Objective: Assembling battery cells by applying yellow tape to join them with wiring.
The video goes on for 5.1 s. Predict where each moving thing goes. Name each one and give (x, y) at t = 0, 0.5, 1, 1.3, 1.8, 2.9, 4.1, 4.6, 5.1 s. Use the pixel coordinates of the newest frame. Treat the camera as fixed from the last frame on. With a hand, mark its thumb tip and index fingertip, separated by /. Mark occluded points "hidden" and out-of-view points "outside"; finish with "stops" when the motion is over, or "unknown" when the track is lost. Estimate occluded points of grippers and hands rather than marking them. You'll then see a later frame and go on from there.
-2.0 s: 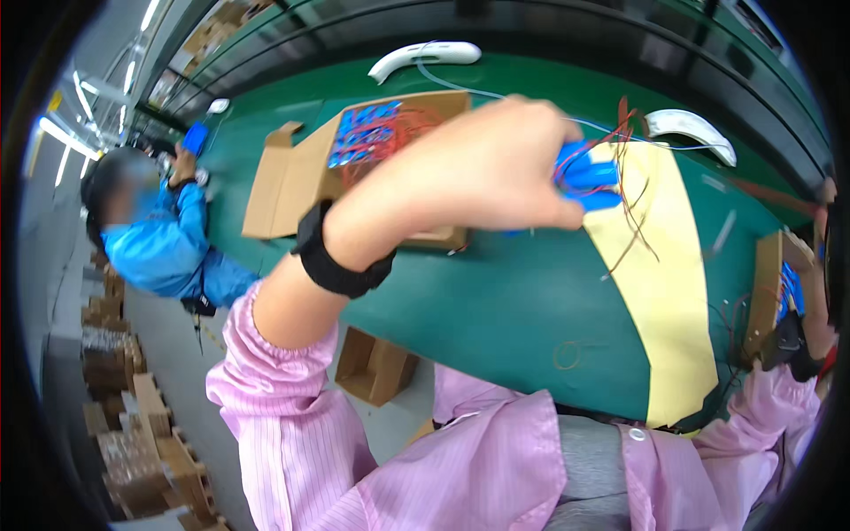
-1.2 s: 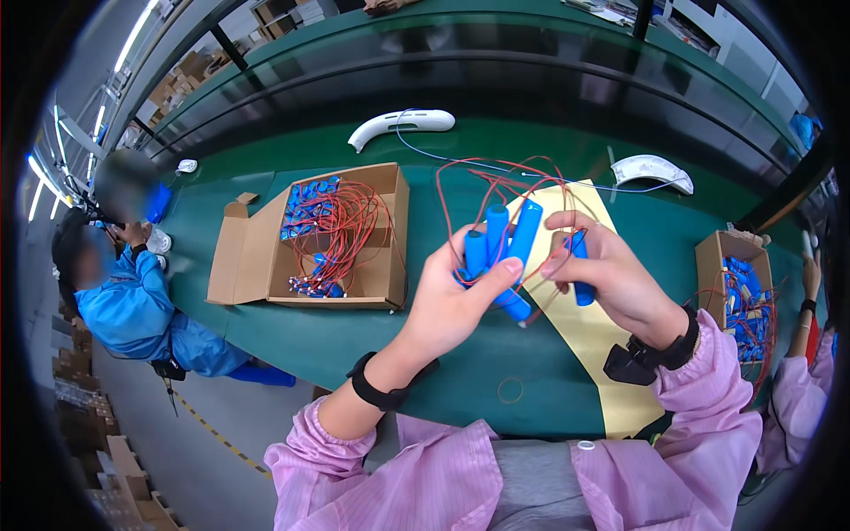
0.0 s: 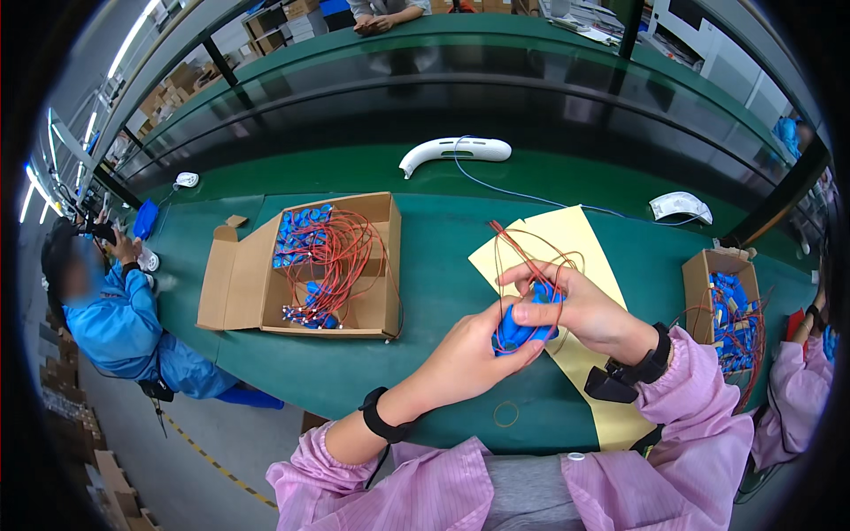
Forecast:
bunch of blue battery cells with red wires: (523, 320) (495, 317) (479, 331) (484, 330) (471, 341) (458, 326) (429, 328) (418, 320) (418, 320)
left hand: (541, 345)/(533, 311) (520, 341)/(506, 288) (489, 375)/(481, 295) (500, 359)/(489, 294) (487, 372)/(484, 333) (469, 355)/(423, 294) (434, 369)/(431, 300) (523, 408)/(543, 354) (527, 414)/(549, 372)
right hand: (513, 313)/(504, 287) (474, 306)/(479, 304) (487, 285)/(486, 313) (493, 274)/(473, 285) (499, 256)/(489, 289) (447, 187)/(456, 199) (603, 352)/(590, 330) (588, 376)/(582, 367) (574, 389)/(568, 378)

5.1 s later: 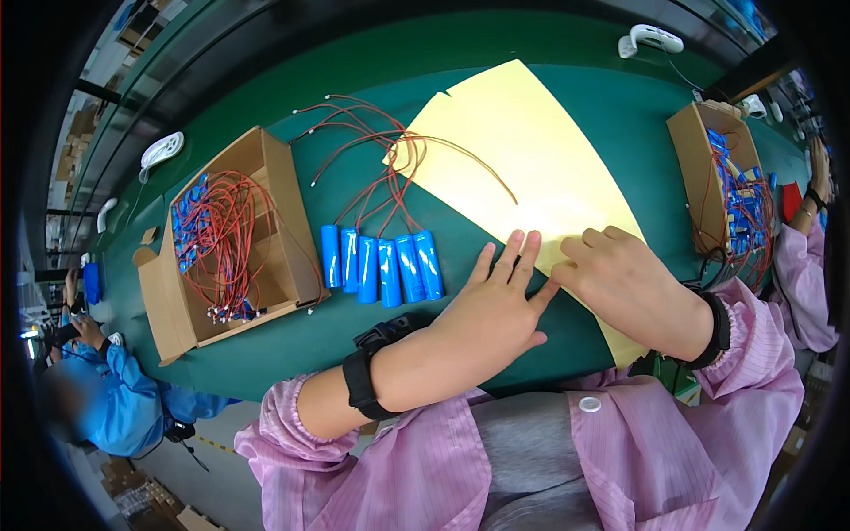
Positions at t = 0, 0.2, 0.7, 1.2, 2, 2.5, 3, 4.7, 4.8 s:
blue battery cell with wires: (429, 264) (429, 264) (425, 244) (465, 250) (448, 66) (494, 60) (442, 73) hidden hidden
small yellow tape piece: hidden hidden (677, 134) (512, 245) (509, 60) (512, 58) (440, 86) hidden hidden
long yellow tape backing sheet: (538, 212) (536, 211) (535, 229) stops
left hand: (540, 332)/(553, 274) (541, 328)/(556, 272) (453, 261)/(421, 256) (468, 259)/(438, 245) (445, 61)/(446, 50) (476, 117)/(465, 51) (416, 111)/(430, 75) (540, 211)/(538, 134) (545, 224)/(544, 143)
right hand: (590, 290)/(579, 278) (611, 297)/(594, 283) (679, 165)/(716, 119) (519, 212)/(450, 127) (497, 48)/outside (490, 74)/outside (464, 36)/outside unknown

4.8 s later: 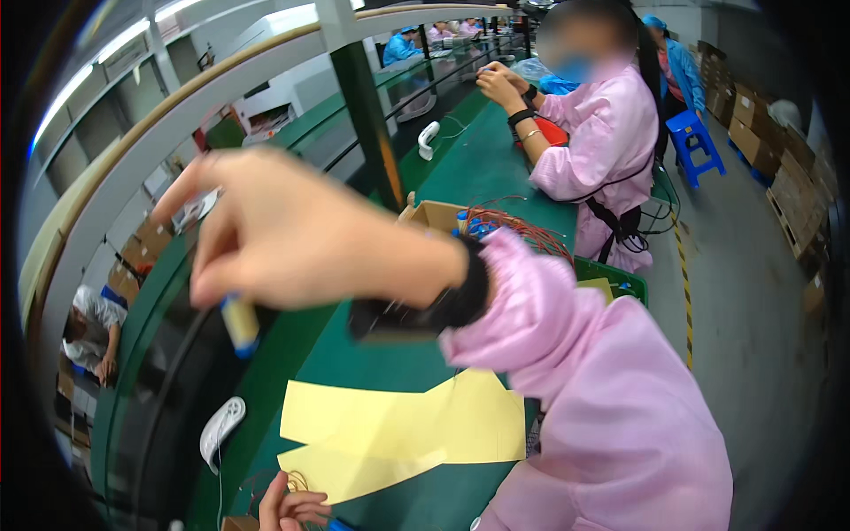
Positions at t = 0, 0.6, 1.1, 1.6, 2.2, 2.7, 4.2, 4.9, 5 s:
blue battery cell with wires: (240, 324) (452, 209) (459, 168) (454, 215) hidden hidden hidden hidden hidden
blue battery cell with wires: hidden (347, 522) (347, 522) (347, 522) (347, 522) (347, 522) (376, 466) (228, 472) (229, 474)
small yellow tape piece: (240, 321) (452, 209) (459, 169) (454, 217) hidden hidden hidden hidden hidden
small yellow tape piece: hidden hidden hidden hidden hidden hidden (404, 422) (224, 460) (229, 464)
left hand: (284, 514)/(282, 474) outside/(457, 526) outside outside/(378, 510) (347, 528)/(329, 528) (366, 520)/outside (382, 472)/(379, 462) (229, 478)/(214, 457) (232, 480)/(215, 462)
right hand: (217, 296)/(187, 227) (441, 191)/(428, 175) (450, 152)/(438, 134) (444, 206)/(433, 185) (397, 285)/(377, 266) (429, 422)/(418, 432) (420, 412)/(435, 390) (234, 452)/(246, 418) (233, 457)/(251, 426)

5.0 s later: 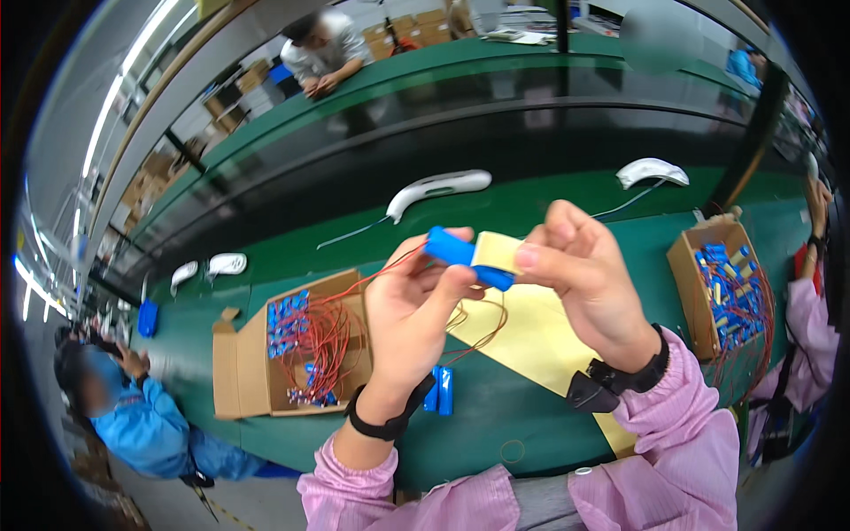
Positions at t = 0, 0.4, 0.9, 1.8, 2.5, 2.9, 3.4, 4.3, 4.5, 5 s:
blue battery cell with wires: (469, 259) (474, 251) (473, 251) (470, 261) (481, 269) (489, 280) (732, 289) hidden hidden hidden
small yellow tape piece: (498, 252) (503, 241) (505, 242) (460, 272) hidden hidden (728, 295) hidden hidden hidden
left hand: (468, 267)/(455, 233) (481, 263)/(466, 233) (479, 268)/(464, 240) (456, 268)/(467, 245) (469, 267)/(461, 240) (473, 280)/(474, 245) (485, 394)/(498, 373) (493, 409)/(501, 381) (481, 396)/(485, 369) (552, 420)/(566, 384)
right hand: (523, 253)/(569, 245) (525, 241)/(566, 245) (521, 241)/(563, 246) (475, 298)/(517, 248) (497, 250)/(537, 225) (500, 263)/(544, 229) (739, 260)/(772, 239) (754, 245)/(761, 236) (768, 230)/(772, 219) (625, 380)/(611, 378)

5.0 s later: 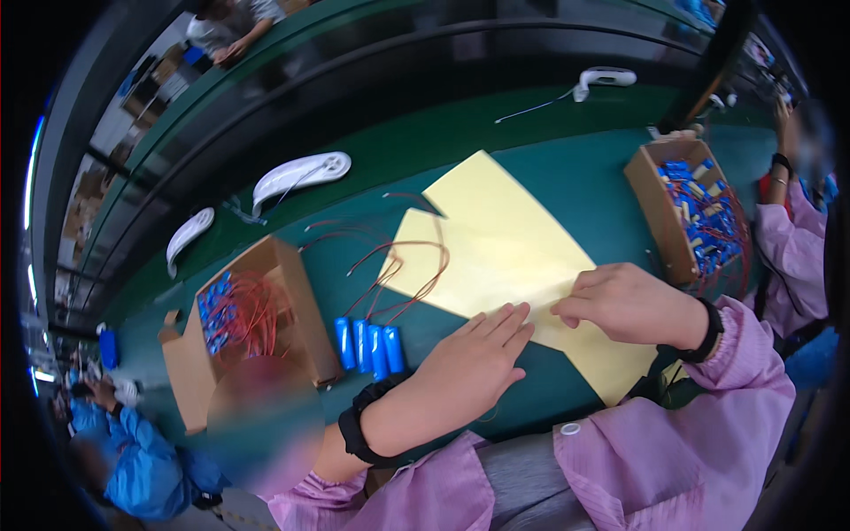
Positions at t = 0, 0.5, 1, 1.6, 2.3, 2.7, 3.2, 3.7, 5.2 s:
blue battery cell with wires: (394, 349) hidden hidden (389, 346) (385, 185) (382, 170) (344, 186) hidden (702, 169)
small yellow tape piece: hidden hidden (663, 181) (538, 167) (425, 163) (399, 155) (347, 202) hidden (699, 170)
left hand: (518, 371)/(526, 328) (518, 374)/(536, 331) (470, 341)/(447, 326) (404, 360)/(375, 348) (403, 184)/(358, 175) (410, 182)/(360, 166) (304, 173)/(329, 151) (383, 175)/(378, 150) (388, 364)/(360, 337)
right hand: (593, 316)/(577, 315) (574, 326)/(576, 318) (671, 218)/(693, 184) (520, 180)/(572, 103) (447, 151)/(510, 138) (422, 156)/(487, 153) (387, 196)/(418, 138) (403, 158)/(391, 166) (704, 151)/(703, 155)

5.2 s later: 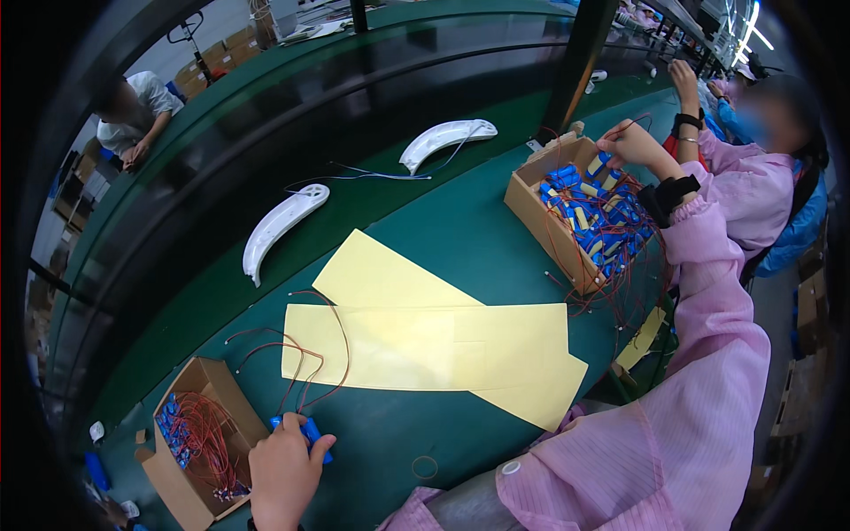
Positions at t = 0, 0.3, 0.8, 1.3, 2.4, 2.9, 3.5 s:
blue battery cell with wires: (317, 439) (317, 439) (319, 421) (386, 344) (257, 341) (225, 336) (225, 335)
small yellow tape piece: hidden hidden hidden hidden (332, 290) (280, 300) (270, 300)
left hand: (329, 442)/(299, 424) (325, 440)/(292, 436) (336, 425)/(305, 413) (398, 336)/(400, 340) (249, 320)/(256, 266) (259, 337)/(214, 283) (268, 333)/(213, 296)
right hand: (597, 145)/(597, 149) (575, 141)/(583, 150) (648, 159)/(658, 154) (494, 334)/(462, 336) (339, 293)/(359, 250) (282, 294)/(323, 277) (275, 300)/(317, 278)

